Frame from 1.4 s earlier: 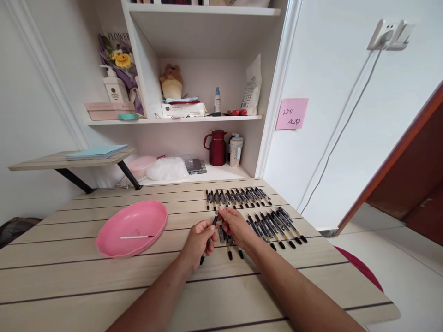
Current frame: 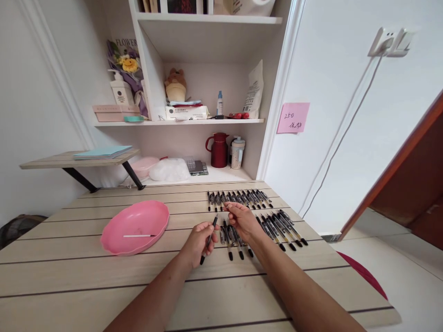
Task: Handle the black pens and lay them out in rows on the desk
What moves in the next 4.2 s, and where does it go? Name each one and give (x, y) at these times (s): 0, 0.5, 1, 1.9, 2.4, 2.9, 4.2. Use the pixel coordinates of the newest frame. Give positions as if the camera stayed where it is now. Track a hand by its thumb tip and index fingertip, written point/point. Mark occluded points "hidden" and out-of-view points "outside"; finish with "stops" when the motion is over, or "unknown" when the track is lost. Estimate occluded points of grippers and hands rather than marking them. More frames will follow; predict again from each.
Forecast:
black gel pen: (209, 239) (205, 238) (205, 238) (210, 240) (213, 243) (215, 244) (220, 243)
left hand: (215, 226)/(218, 229) (210, 227)/(212, 224) (210, 227)/(213, 224) (214, 230)/(215, 227) (216, 233)/(215, 225) stops
right hand: (227, 207)/(226, 206) (224, 240)/(221, 241) (230, 248)/(224, 255) (237, 249)/(233, 252) (230, 251)/(231, 258) (226, 245)/(228, 250) (244, 283)/(240, 290)

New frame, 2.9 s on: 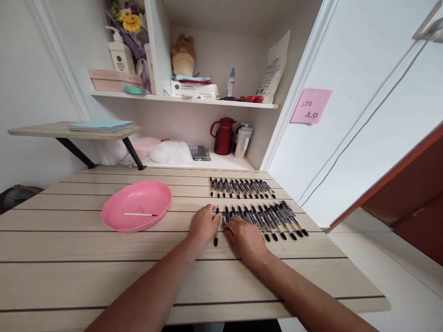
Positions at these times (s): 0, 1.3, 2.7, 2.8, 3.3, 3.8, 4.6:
black gel pen: (217, 227) (224, 227) (228, 224) stops
black gel pen: (296, 219) (296, 219) (296, 219) (296, 219) (298, 215) (299, 215) (266, 227)
left hand: (219, 216)/(217, 210) (220, 219)/(222, 210) (199, 228)/(202, 225) (200, 227)/(202, 224) (221, 213)/(222, 213) (269, 218)/(266, 215) (270, 227)/(271, 239)
right hand: (228, 229)/(229, 234) (245, 265)/(240, 271) (248, 266)/(243, 272) (254, 264)/(249, 270) (307, 222)/(308, 226) (302, 223)/(299, 227) (298, 210)/(298, 206)

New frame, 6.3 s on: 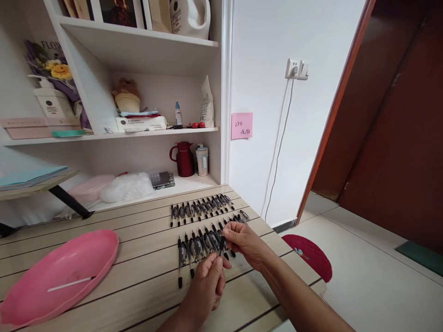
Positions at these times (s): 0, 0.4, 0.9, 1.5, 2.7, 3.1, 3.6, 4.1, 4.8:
black gel pen: (221, 252) (219, 252) (218, 252) (216, 251) (210, 245) (210, 245) (208, 242) (205, 240) (118, 230)
clear pen cap with black clip: hidden hidden hidden hidden (226, 204) (215, 214) (211, 223) (209, 223) (134, 217)
left hand: (222, 258)/(227, 266) (221, 258)/(227, 265) (220, 256)/(227, 264) (219, 255)/(225, 263) (214, 250)/(220, 261) (213, 250)/(219, 260) (212, 247)/(217, 257) (210, 247)/(214, 254) (114, 240)/(120, 237)
right hand: (224, 230)/(223, 234) (223, 232)/(221, 235) (221, 235)/(219, 234) (219, 231)/(219, 232) (225, 207)/(227, 207) (217, 212)/(216, 209) (210, 228)/(211, 226) (208, 230)/(205, 228) (238, 202)/(234, 205)

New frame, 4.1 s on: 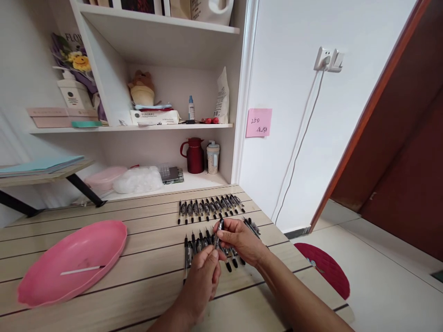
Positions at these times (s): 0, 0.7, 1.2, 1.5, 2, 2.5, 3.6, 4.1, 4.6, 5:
black gel pen: (215, 245) (127, 224) (72, 259) (86, 259) (81, 267) stops
black gel pen: hidden (257, 239) (257, 239) (257, 239) (259, 236) (232, 240) (217, 258) (219, 257) stops
clear pen cap with black clip: (220, 227) (143, 211) (87, 248) (100, 246) stops
left hand: (219, 252)/(223, 259) (121, 233)/(127, 231) (70, 272)/(77, 269) (87, 249)/(86, 252) (198, 252)/(204, 251) (223, 248)/(224, 244) (220, 257)/(224, 270) (222, 259)/(226, 272) stops
right hand: (218, 234)/(214, 231) (251, 205)/(246, 208) (249, 207)/(245, 209) (251, 203)/(248, 206) (263, 239)/(268, 242) (241, 253)/(242, 258) (252, 225)/(250, 223) (235, 228)/(234, 225) (232, 237)/(233, 238) (233, 235)/(232, 236)

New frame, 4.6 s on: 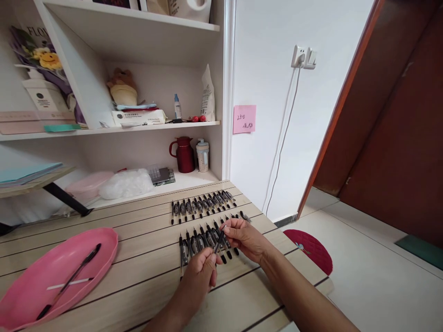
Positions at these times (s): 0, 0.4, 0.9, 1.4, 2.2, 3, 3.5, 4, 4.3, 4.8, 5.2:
black gel pen: (215, 250) (215, 250) (216, 249) (216, 249) (215, 247) (210, 245) (195, 233) (185, 226) (108, 233) (86, 261) (61, 283)
black gel pen: (246, 232) (246, 232) (246, 232) (246, 232) (246, 232) (246, 232) (246, 232) (246, 232) (246, 232) (246, 232) (241, 224)
clear pen cap with black clip: hidden hidden hidden hidden (245, 209) (221, 215) (196, 217) (189, 209) (121, 216) (95, 250) (76, 259)
left hand: (218, 256)/(221, 266) (218, 255)/(222, 263) (217, 256)/(222, 264) (217, 256)/(222, 265) (216, 254)/(219, 264) (211, 250)/(215, 259) (198, 238)/(203, 243) (187, 231)/(193, 230) (103, 245)/(109, 245) (111, 246)/(112, 243) (196, 249)/(199, 243)
right hand: (224, 231)/(225, 232) (225, 229)/(225, 230) (226, 230)/(223, 229) (225, 232)/(223, 229) (244, 210)/(245, 209) (221, 212)/(220, 208) (193, 215)/(195, 217) (197, 207)/(197, 209) (234, 202)/(236, 207) (241, 219)/(246, 224) (250, 236)/(252, 240)

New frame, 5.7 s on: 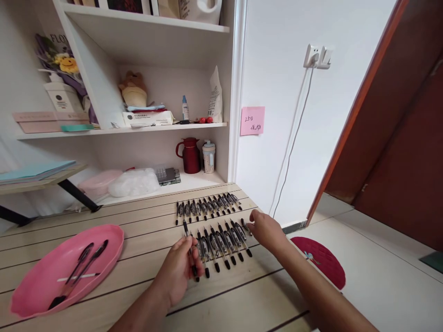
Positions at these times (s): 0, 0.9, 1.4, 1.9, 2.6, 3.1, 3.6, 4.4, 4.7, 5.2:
black gel pen: (190, 249) (195, 249) (194, 249) (199, 251) (198, 253) (195, 249) (197, 249) stops
left hand: (196, 237)/(197, 244) (197, 253)/(201, 263) (197, 252)/(199, 262) (200, 255)/(201, 269) (197, 257)/(202, 270) (195, 253)/(202, 261) (197, 253)/(206, 257) (199, 253)/(206, 262) stops
right hand: (247, 227)/(248, 226) (250, 232)/(248, 232) (255, 224)/(254, 225) (241, 232)/(243, 233) (213, 238)/(207, 236) (201, 233)/(203, 233) (205, 231)/(203, 229) (206, 230)/(204, 229) (206, 229)/(205, 230) (206, 233)/(207, 234)

